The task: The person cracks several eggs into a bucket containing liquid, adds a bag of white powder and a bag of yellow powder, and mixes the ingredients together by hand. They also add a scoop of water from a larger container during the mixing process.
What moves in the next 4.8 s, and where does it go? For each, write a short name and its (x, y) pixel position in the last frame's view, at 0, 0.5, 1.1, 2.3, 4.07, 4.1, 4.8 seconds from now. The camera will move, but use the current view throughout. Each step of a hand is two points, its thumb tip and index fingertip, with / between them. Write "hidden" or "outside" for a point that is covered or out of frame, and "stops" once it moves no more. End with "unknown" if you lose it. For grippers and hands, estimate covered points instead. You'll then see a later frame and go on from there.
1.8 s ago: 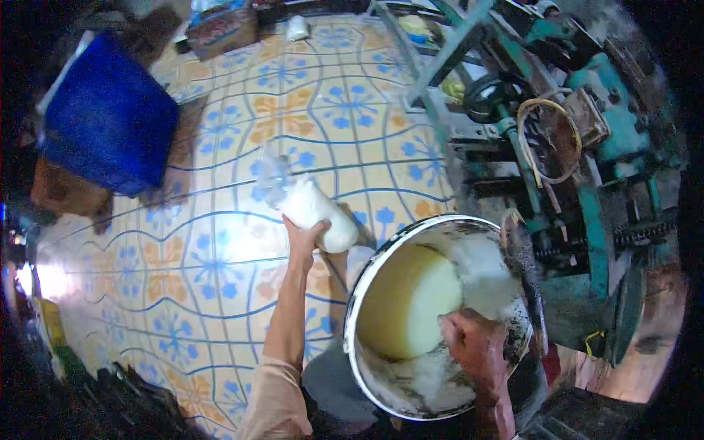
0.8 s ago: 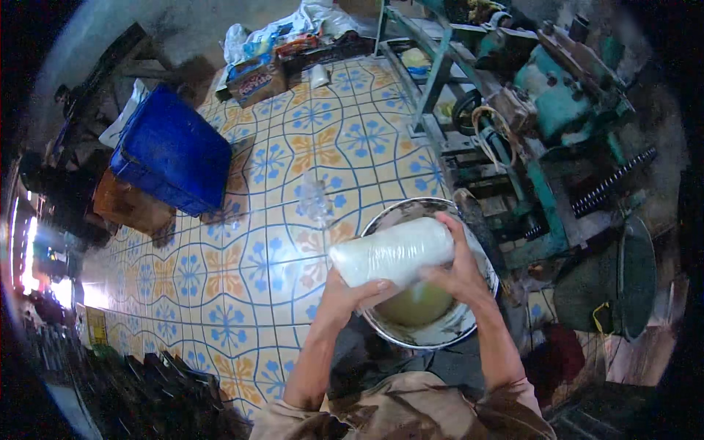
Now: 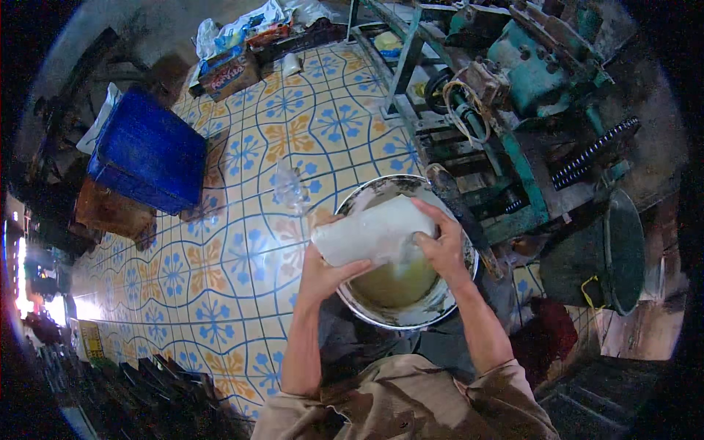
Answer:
clear plastic bag of white powder: (374, 233) (389, 213) (413, 220) (398, 238) (403, 214) (400, 217) (384, 225)
left hand: (371, 262)/(344, 219) (385, 238)/(344, 197) (410, 230)/(391, 195) (393, 241)/(376, 180) (376, 216)/(370, 219) (372, 214)/(367, 215) (357, 195)/(351, 194)
right hand: (416, 237)/(416, 201) (438, 234)/(441, 206) (460, 208)/(452, 182) (425, 242)/(422, 233) (429, 249)/(427, 243) stops

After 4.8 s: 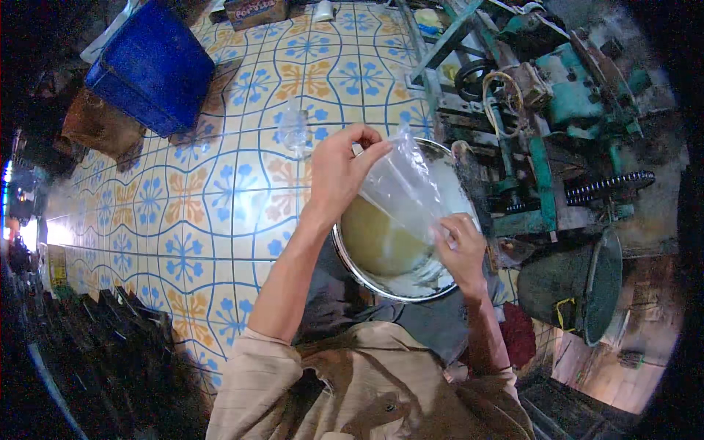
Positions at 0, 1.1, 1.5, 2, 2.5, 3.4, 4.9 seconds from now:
clear plastic bag of white powder: (405, 185) (449, 179) (429, 182) (423, 164) (304, 110) (322, 123) (322, 123)
dark mixing scraper: (468, 178) (468, 178) (468, 178) (468, 178) (468, 178) (403, 244) hidden
left hand: (386, 146)/(378, 144) (428, 226)/(429, 214) (412, 216)/(394, 197) (421, 198)/(410, 170) (323, 120)/(288, 100) (354, 176)/(348, 166) (353, 176)/(349, 168)
right hand: (437, 227)/(441, 220) (481, 193)/(479, 196) (463, 211)/(463, 207) (428, 226)/(424, 216) (483, 233)/(496, 210) (412, 254)/(417, 254) (408, 253)/(412, 252)

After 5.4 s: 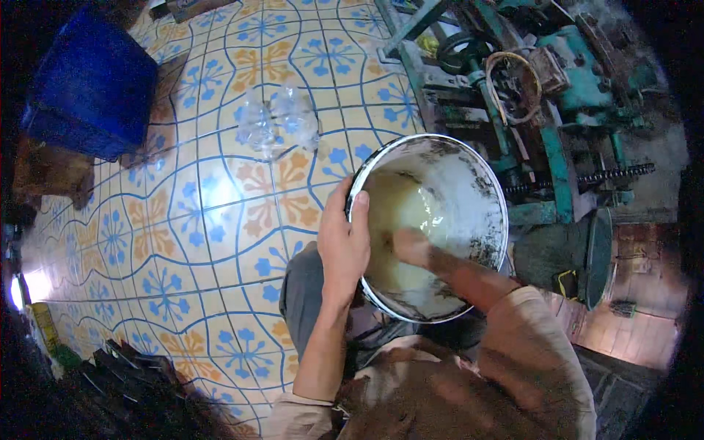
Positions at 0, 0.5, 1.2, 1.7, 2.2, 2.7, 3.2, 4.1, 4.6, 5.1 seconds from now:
clear plastic bag of white powder: (295, 117) (295, 117) (295, 117) (295, 117) (295, 117) (295, 117) (295, 117) (276, 140) (224, 36) outside
empty clear plastic bag: (257, 125) (257, 125) (257, 125) (257, 125) (257, 125) (257, 125) (257, 125) (261, 140) (214, 41) outside
white bucket: (428, 229) (431, 228) (431, 229) (430, 227) (431, 223) (414, 235) (420, 243) (424, 202) (424, 202) hidden
dark mixing scraper: (388, 240) (387, 208) (383, 221) (413, 234) (457, 285) (528, 200) (544, 136) hidden hidden hidden
left hand: (362, 192)/(351, 179) (368, 192)/(356, 178) (364, 194)/(354, 178) (364, 191)/(353, 176) (363, 189)/(354, 173) (353, 198)/(339, 186) (297, 183)/(279, 189) (268, 137)/(271, 155) (223, 64)/(224, 80) outside
right hand: (397, 244)/(400, 245) (394, 219)/(401, 227) (394, 229)/(397, 228) (419, 237)/(423, 237) (496, 271)/(494, 267) (512, 271)/(523, 244) (502, 240)/(511, 203) (259, 147)/(271, 148) (192, 30)/(207, 6) outside

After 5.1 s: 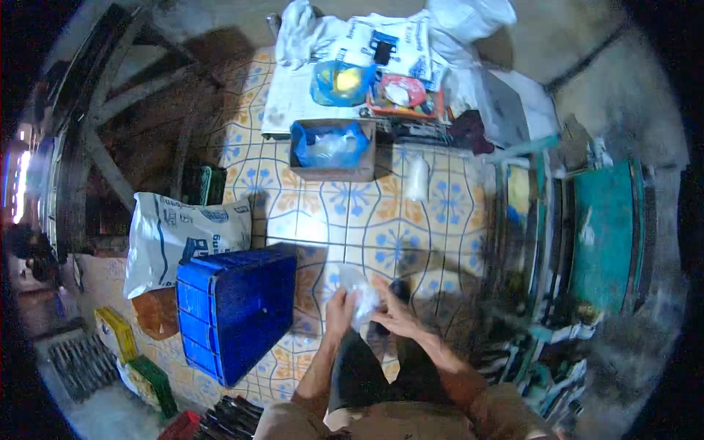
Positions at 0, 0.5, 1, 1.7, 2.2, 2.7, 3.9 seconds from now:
clear plastic bag of white powder: (359, 297) (337, 142) hidden hidden hidden hidden hidden
empty clear plastic bag: (351, 297) (331, 141) hidden hidden hidden hidden hidden
left hand: (360, 292)/(358, 289) (322, 160)/(305, 159) (307, 169)/(303, 164) (237, 224)/(242, 244) (242, 238)/(242, 246) (242, 245)/(246, 247) (301, 117)/(294, 125)
right hand: (369, 313)/(375, 280) (338, 148)/(344, 135) (327, 172)/(324, 158) (276, 183)/(266, 172) (240, 233)/(222, 219) (240, 231)/(242, 223) (452, 240)/(452, 242)

